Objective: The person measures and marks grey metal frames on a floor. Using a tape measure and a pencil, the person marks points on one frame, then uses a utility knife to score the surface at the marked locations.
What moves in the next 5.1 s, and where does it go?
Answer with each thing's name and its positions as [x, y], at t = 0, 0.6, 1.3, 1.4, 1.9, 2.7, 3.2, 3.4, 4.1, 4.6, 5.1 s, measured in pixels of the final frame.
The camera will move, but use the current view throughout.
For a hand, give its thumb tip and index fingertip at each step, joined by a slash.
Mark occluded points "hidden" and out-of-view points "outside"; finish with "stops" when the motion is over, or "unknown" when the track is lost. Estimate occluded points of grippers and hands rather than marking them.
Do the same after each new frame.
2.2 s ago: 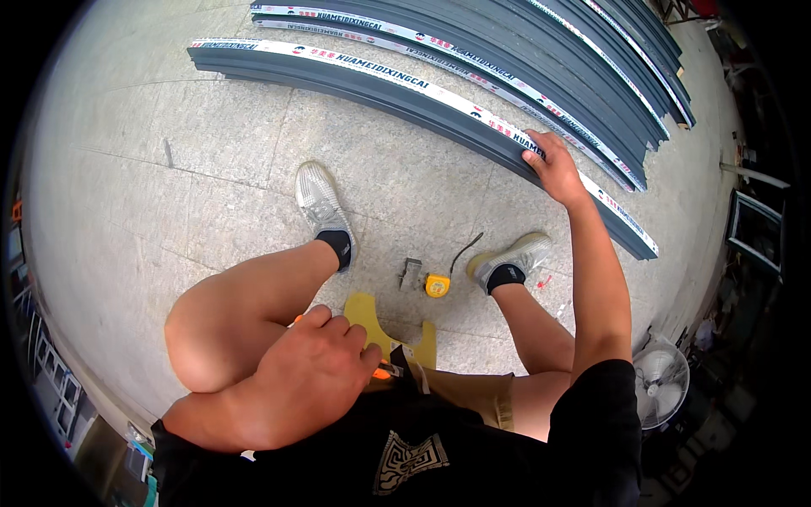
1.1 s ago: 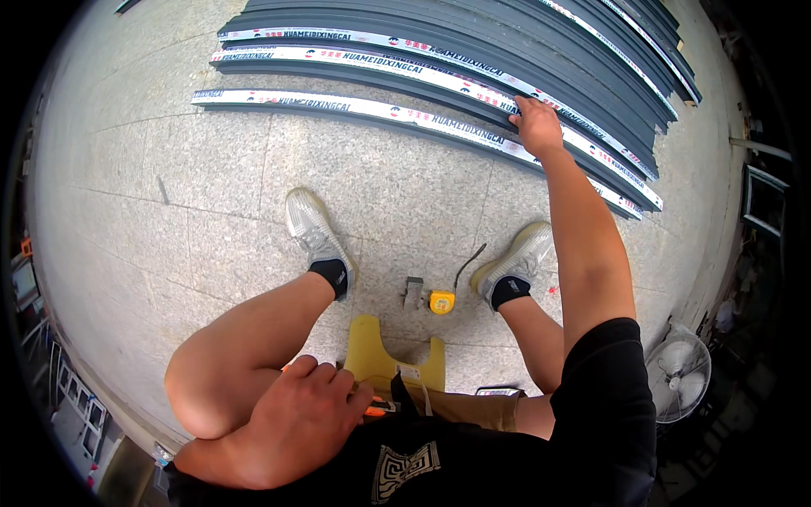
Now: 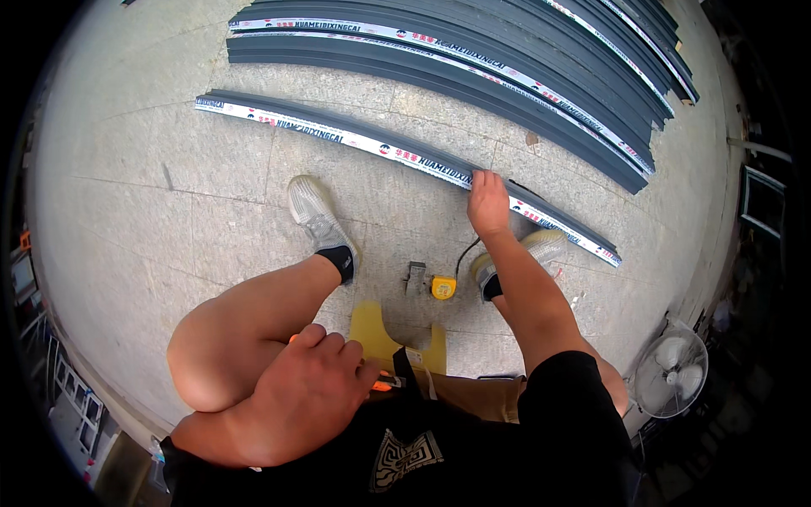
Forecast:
long grey metal frame with white label tape: [412, 155] [409, 197] [407, 203] [406, 204] [414, 206] [482, 225] stops
orange utility knife: [380, 383] [378, 387] [381, 385] [382, 387] [385, 385] [412, 382] [446, 371] [461, 359] [488, 293] [420, 221] [369, 220]
left hand: [354, 387]/[352, 374] [354, 392]/[356, 373] [355, 388]/[362, 369] [356, 389]/[361, 371] [364, 395]/[371, 374] [392, 385]/[416, 372] [441, 375]/[448, 362] [461, 364]/[461, 352] [485, 304]/[487, 277] [420, 224]/[419, 202] [360, 222]/[367, 201]
right hand: [477, 186]/[477, 177] [457, 222]/[460, 208] [467, 228]/[470, 192] [466, 228]/[469, 194] [460, 233]/[465, 198] [504, 226]/[519, 198] [535, 267]/[553, 225] [561, 242]/[581, 198] [583, 241]/[588, 222] [571, 233]/[584, 214] [554, 224]/[569, 208]

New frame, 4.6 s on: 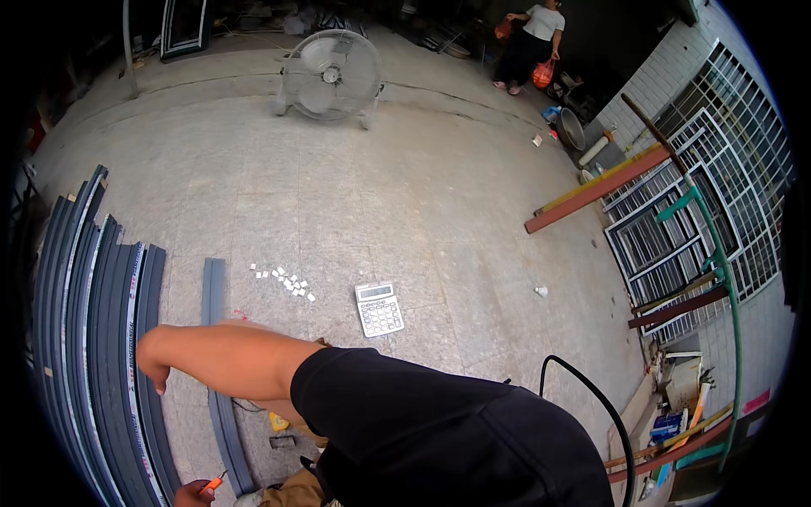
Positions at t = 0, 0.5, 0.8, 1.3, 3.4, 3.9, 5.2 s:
orange utility knife: [213, 484] [230, 506] [229, 506] outside [203, 496] stops
left hand: [209, 489]/[207, 484] outside/[224, 506] outside outside [212, 493]/[193, 481] [206, 493]/[190, 491] [210, 498]/[185, 487]
right hand: [164, 396]/[158, 371] [164, 418]/[158, 393] [169, 422]/[157, 394] [169, 430]/[158, 409] [210, 482]/[188, 468] [213, 488]/[198, 472] [202, 474]/[193, 463]

